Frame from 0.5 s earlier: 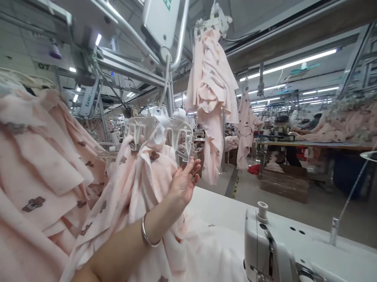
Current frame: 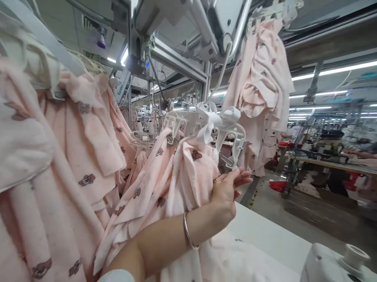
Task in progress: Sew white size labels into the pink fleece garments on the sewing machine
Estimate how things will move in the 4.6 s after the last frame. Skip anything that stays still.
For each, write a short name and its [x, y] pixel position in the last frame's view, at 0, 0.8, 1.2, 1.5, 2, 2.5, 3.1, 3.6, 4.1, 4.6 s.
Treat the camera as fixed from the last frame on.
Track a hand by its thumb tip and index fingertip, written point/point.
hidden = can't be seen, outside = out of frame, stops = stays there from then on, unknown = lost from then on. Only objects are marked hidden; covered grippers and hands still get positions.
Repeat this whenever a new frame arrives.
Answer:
pink fleece garment: [191, 196] [191, 196] [198, 225] [192, 228] [198, 240] [198, 244] [199, 242] [201, 242] [199, 241] [200, 234]
left hand: [242, 170]/[245, 169] outside outside outside outside outside outside outside outside outside

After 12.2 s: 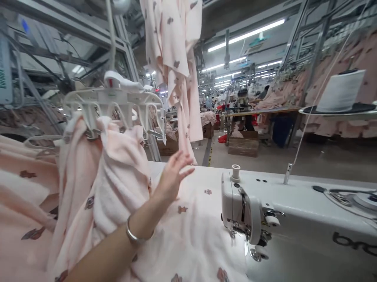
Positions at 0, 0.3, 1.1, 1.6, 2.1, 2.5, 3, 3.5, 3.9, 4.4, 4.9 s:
pink fleece garment: [147, 219] [147, 219] [147, 219] [145, 218] [156, 223] [159, 221] stops
white size label: hidden hidden outside [222, 249] [237, 270] stops
left hand: [187, 162]/[185, 155] [168, 139]/[172, 138] outside [219, 247]/[214, 250] [235, 265]/[229, 268] [234, 263]/[229, 267] [229, 262]/[230, 258] outside/[238, 278] outside/[239, 279] outside/[238, 279] outside/[239, 280]

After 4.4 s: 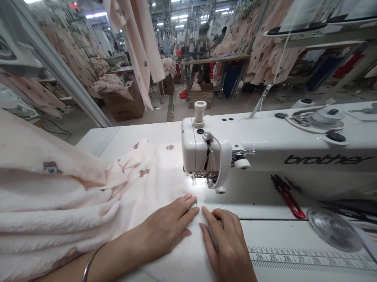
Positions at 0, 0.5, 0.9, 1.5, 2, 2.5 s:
pink fleece garment: [103, 204] [103, 203] [104, 203] [105, 201] [105, 196] [103, 196]
white size label: [198, 203] [198, 202] [198, 202] [199, 201] [195, 189] [191, 186]
left hand: [189, 228]/[199, 209] [189, 230]/[200, 210] [191, 228]/[201, 208] [190, 227]/[200, 210] [187, 216]/[196, 198] [185, 210]/[194, 193]
right hand: [207, 225]/[205, 208] [207, 224]/[204, 208] [207, 225]/[203, 208] [220, 215]/[213, 201] [224, 206]/[202, 189] [215, 206]/[196, 189]

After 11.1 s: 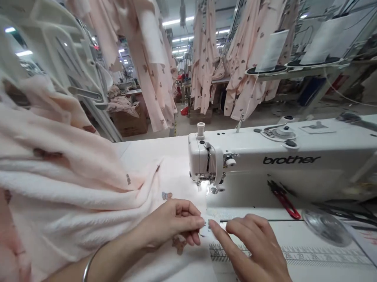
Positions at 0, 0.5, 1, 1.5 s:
pink fleece garment: [91, 192] [91, 192] [110, 194] [111, 198]
white size label: [206, 227] [208, 222] [195, 196] [200, 200]
left hand: [207, 225]/[200, 225] [208, 219]/[200, 219] [191, 192]/[190, 195] [195, 196]/[193, 199]
right hand: [235, 239]/[215, 223] [216, 217]/[218, 232] [206, 251]/[201, 234] [207, 230]/[211, 230]

